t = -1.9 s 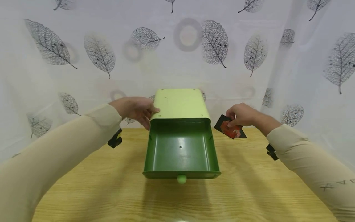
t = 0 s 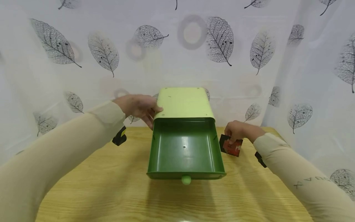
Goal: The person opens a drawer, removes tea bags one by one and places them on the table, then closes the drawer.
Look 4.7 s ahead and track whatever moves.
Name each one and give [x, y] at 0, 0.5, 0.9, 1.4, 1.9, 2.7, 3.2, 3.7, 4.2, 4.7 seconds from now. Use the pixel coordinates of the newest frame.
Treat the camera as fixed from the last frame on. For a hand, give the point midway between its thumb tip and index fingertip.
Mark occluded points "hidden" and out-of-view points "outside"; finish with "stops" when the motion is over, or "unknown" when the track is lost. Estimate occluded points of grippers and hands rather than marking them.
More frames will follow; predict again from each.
red and black tea bag: [231, 146] [229, 146] [229, 147] [227, 146] [228, 144] [225, 135] [225, 133] stops
right hand: [229, 142] [226, 143] [223, 138] [223, 154] [220, 157] [219, 145] [218, 142] stops

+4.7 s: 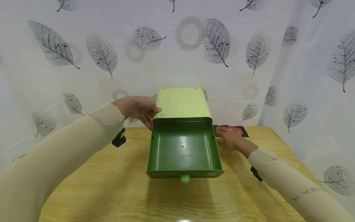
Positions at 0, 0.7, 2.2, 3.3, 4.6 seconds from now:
green plastic drawer with round knob: [184, 150] [184, 150] [183, 151] [185, 144] [182, 131]
right hand: [216, 139] [214, 170] [181, 182] [183, 166] [180, 139]

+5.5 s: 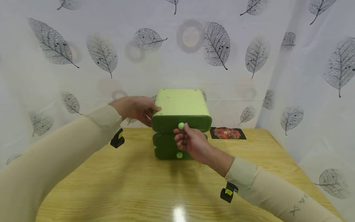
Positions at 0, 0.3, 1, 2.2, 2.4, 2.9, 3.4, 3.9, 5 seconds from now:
green plastic drawer with round knob: [179, 140] [179, 140] [179, 140] [180, 140] [180, 142] [181, 144] [181, 146] [182, 148] [183, 155]
left hand: [160, 112] [158, 111] [155, 125] [155, 135] [155, 135] [157, 135] [158, 133] stops
right hand: [180, 128] [180, 130] [182, 149] [178, 145] [178, 146] [178, 151] [178, 154] [180, 158] [180, 172]

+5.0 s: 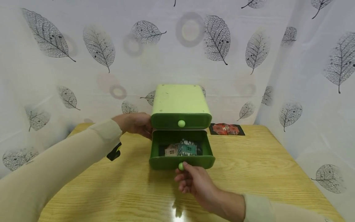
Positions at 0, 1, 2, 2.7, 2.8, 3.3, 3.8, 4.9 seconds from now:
green plastic drawer with round knob: [182, 150] [181, 158] stops
right hand: [178, 168] [177, 185] [178, 194] [178, 196] [179, 196] [177, 199] [176, 216] [185, 164]

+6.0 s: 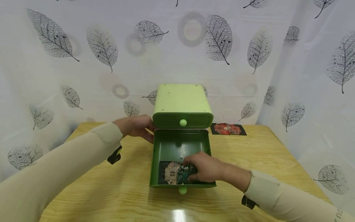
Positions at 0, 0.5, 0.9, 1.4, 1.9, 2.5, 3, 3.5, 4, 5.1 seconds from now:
teal and black tea bag: [190, 172] [190, 169] [197, 160] [214, 152] [230, 148] [243, 146] [249, 153] [246, 155] [245, 154] [239, 144]
right hand: [185, 174] [185, 168] [194, 156] [208, 146] [224, 140] [238, 139] [245, 147] [243, 151] [241, 148] [237, 149]

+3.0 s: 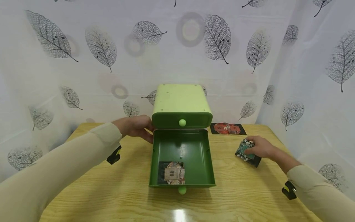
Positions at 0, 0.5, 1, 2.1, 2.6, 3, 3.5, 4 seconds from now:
teal and black tea bag: [248, 152] [246, 154] [244, 153] [239, 144] [239, 141] [238, 140] [239, 140] hidden
right hand: [245, 146] [243, 150] [241, 147] [237, 149] [238, 146] [238, 145] [238, 145] [230, 136]

